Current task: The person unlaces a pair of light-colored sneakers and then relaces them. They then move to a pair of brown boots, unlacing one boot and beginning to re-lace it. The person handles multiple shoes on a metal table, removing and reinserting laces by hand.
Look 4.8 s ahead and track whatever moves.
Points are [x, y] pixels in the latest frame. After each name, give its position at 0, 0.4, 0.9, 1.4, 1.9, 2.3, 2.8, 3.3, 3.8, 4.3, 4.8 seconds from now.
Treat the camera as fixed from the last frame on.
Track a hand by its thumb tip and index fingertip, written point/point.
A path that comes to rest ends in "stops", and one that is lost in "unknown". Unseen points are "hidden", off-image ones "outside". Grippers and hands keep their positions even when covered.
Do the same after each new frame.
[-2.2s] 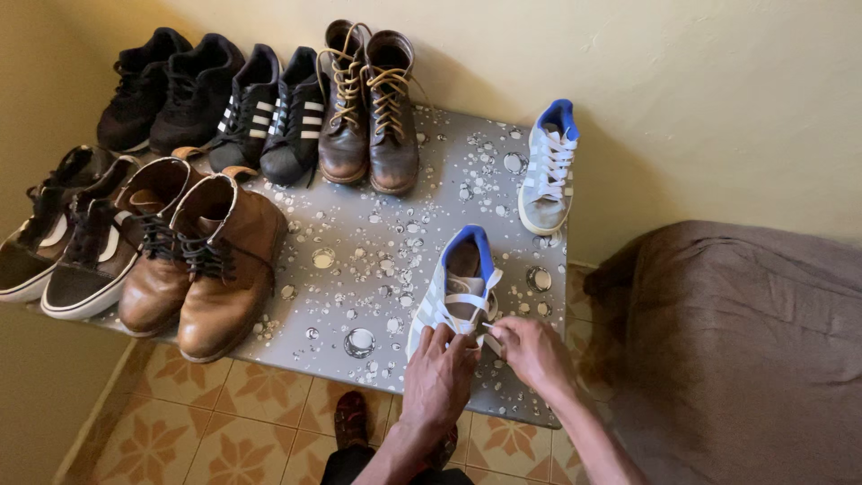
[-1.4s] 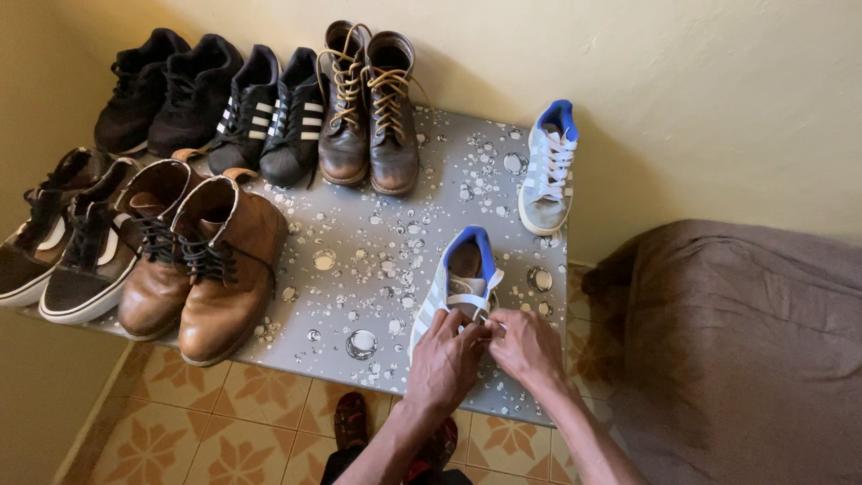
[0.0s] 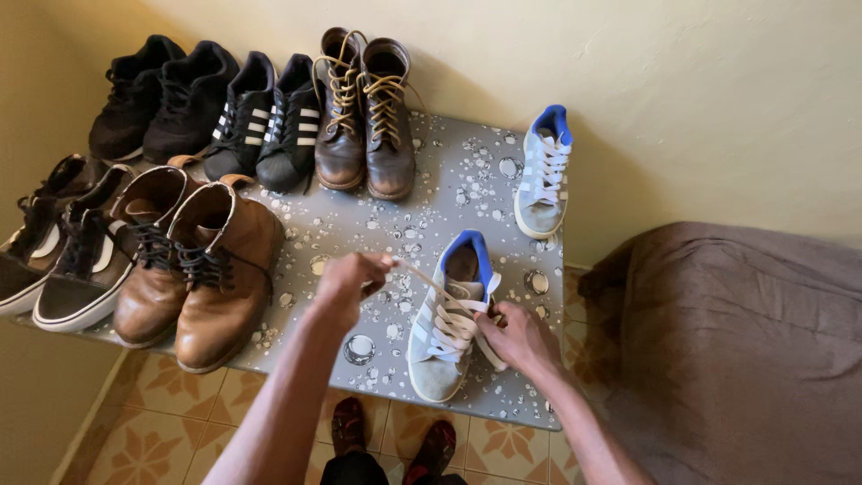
left hand: [386, 267]/[394, 263] [267, 193]/[270, 177] [222, 173]/[231, 165] [351, 211]/[360, 205] [279, 173]/[280, 171] [327, 221]/[314, 197] [439, 311]/[443, 329] [437, 293]/[428, 310] [349, 232]/[366, 244] [328, 200]/[337, 197] [320, 170]/[314, 155]
right hand: [478, 316]/[488, 321] [482, 318]/[501, 299] [477, 314]/[493, 310] [552, 295]/[568, 313] [848, 279]/[805, 307] [609, 291]/[598, 301] [481, 323]/[497, 325] [499, 345]/[503, 357] [732, 324]/[710, 332] [621, 319]/[615, 313] [495, 325]/[504, 303]

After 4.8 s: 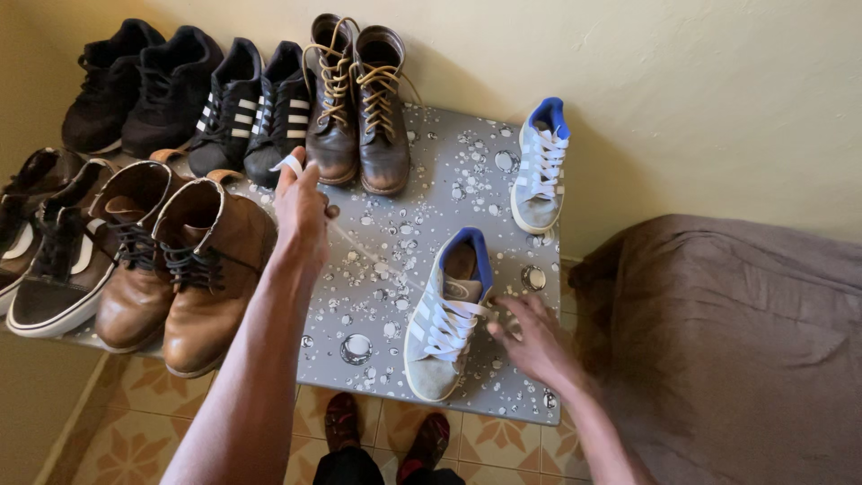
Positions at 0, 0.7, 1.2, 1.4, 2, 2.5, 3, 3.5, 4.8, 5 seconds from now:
white flat shoelace: [451, 314] [449, 312] [449, 316] [442, 317] [432, 322] [437, 324] [438, 322] [447, 310] [472, 322] [460, 325]
left hand: [310, 165]/[302, 149] [234, 134]/[260, 130] [401, 263]/[410, 259] [423, 275]/[418, 270] [414, 292]/[416, 286] [424, 290]/[422, 280] [440, 278]/[427, 268] [438, 277]/[438, 261] [483, 369]/[490, 357] [500, 411]/[505, 408]
right hand: [493, 329]/[502, 305] [491, 332]/[500, 332] [485, 299]/[489, 291] [455, 309]/[459, 298] [449, 329]/[440, 316] [447, 299]/[446, 288] [455, 297]/[445, 283] [518, 272]/[507, 269] [523, 336]/[522, 343] [491, 329]/[500, 319]

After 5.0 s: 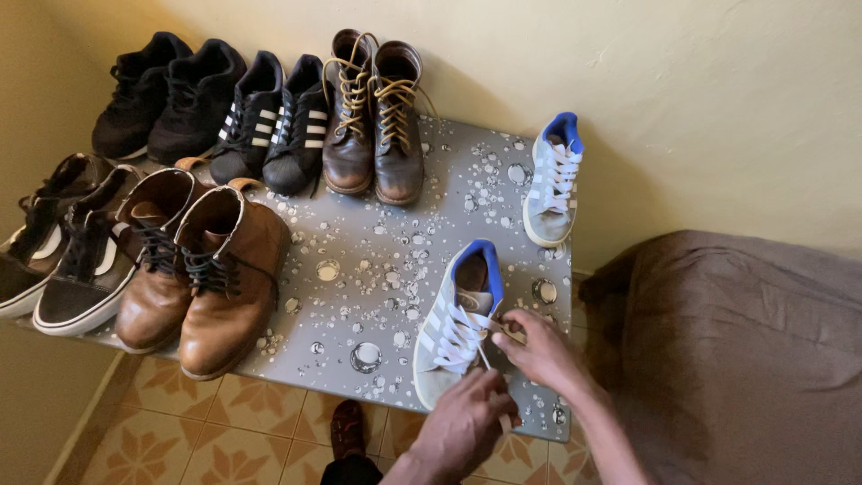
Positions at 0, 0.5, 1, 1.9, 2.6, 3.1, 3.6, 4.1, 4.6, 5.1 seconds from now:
white flat shoelace: [467, 334] [468, 334] [469, 329] [476, 350] [466, 345] [467, 332] [465, 331] stops
left hand: [506, 421]/[512, 418] [496, 438]/[519, 433] [497, 395]/[518, 398] [477, 318]/[487, 317] [457, 301]/[464, 306] [362, 217]/[374, 204] [345, 164]/[356, 165] [397, 185]/[410, 192] [376, 205]/[392, 221] [356, 227]/[361, 225]
right hand: [499, 339]/[508, 329] [544, 360]/[534, 371] [805, 356]/[804, 362] [500, 329]/[501, 329] [486, 312]/[503, 308] [489, 316]/[498, 323] [485, 325]/[494, 328] [476, 347]/[486, 351] [491, 368]/[492, 370] [730, 335]/[708, 347]

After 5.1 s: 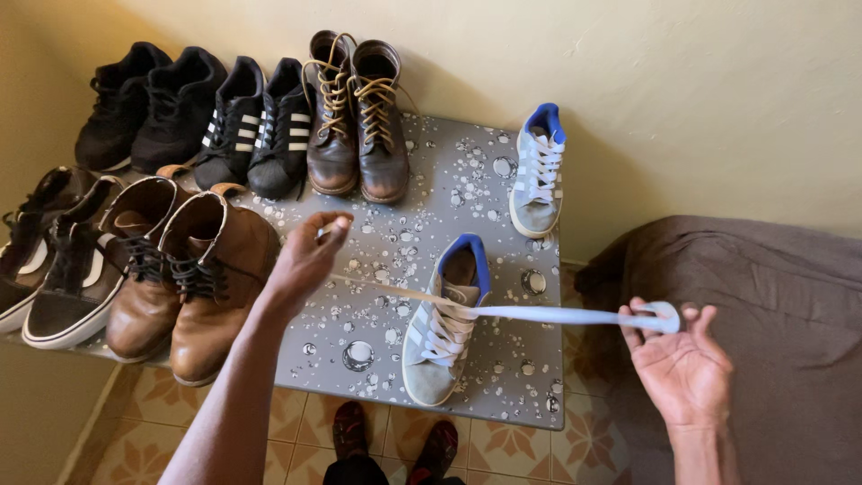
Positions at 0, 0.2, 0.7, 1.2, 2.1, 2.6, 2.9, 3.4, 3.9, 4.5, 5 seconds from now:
left hand: [342, 222]/[348, 220] [353, 249]/[338, 220] [425, 302]/[424, 317] [428, 292]/[425, 316] [447, 294]/[434, 329] [427, 290]/[428, 313] [423, 292]/[417, 304] [418, 260]/[421, 258] [299, 241]/[287, 227] [417, 284]/[429, 280] [419, 288]/[418, 271]
right hand: [713, 309]/[693, 323] [624, 310]/[623, 323] [467, 342]/[484, 340] [488, 356]/[485, 366] [455, 347]/[460, 352] [510, 335]/[505, 346] [563, 319]/[553, 328] [625, 298]/[611, 304] [653, 324]/[643, 311] [498, 307]/[505, 291] [451, 291]/[448, 280]

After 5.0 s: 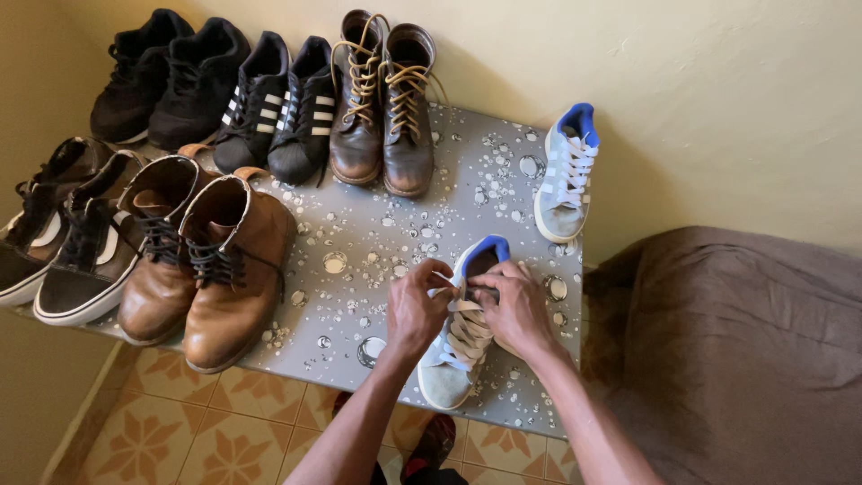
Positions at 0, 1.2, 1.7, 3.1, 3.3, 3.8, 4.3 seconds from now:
white flat shoelace: [465, 326] [469, 324] [474, 322] [476, 319] [474, 319] [482, 317] [513, 316]
light blue sneaker with blue collar: [459, 323] [462, 323] [461, 324] [467, 322] [466, 322] [473, 319] [477, 327]
left hand: [447, 290]/[448, 273] [463, 281]/[451, 268] [471, 281]/[464, 272] [443, 326]/[448, 311] [457, 348]/[448, 318] [470, 335]/[468, 311] [502, 313]/[497, 299]
right hand: [479, 295]/[477, 283] [471, 293]/[469, 285] [512, 283]/[502, 279] [497, 275]/[493, 268] [495, 278]/[486, 278] [493, 335]/[505, 333] [567, 340]/[565, 338]

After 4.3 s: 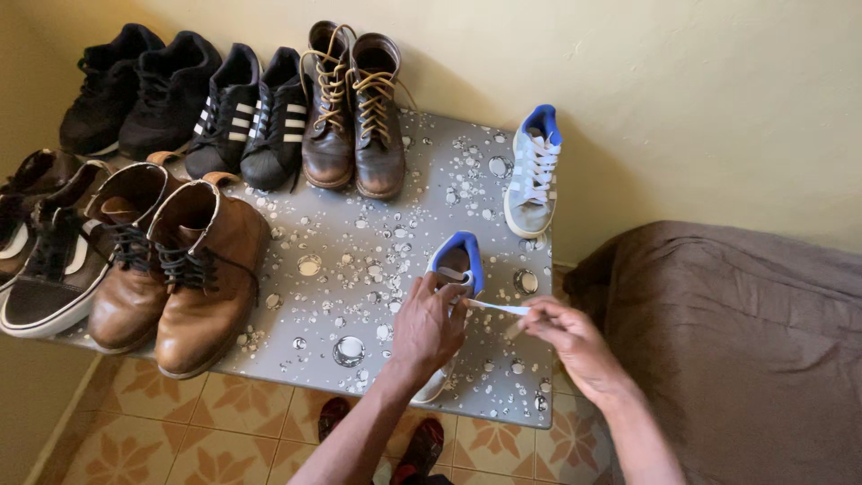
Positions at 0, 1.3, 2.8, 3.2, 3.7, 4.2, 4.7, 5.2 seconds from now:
white flat shoelace: [475, 304] [471, 319] [449, 313] [447, 303] [444, 303] [447, 313] [446, 326] [446, 311]
left hand: [464, 301]/[460, 289] [461, 304]/[469, 293] [428, 255]/[429, 254] [327, 174]/[338, 171] [409, 213]/[414, 203] [475, 241]/[479, 236] [451, 277]/[469, 267] [419, 381]/[401, 326]
right hand: [528, 325]/[526, 323] [501, 306]/[500, 302] [477, 291]/[487, 312] [476, 289]/[483, 308] [478, 297]/[482, 314] [468, 321]/[472, 332] [470, 331]/[473, 332] [457, 367]/[484, 329]

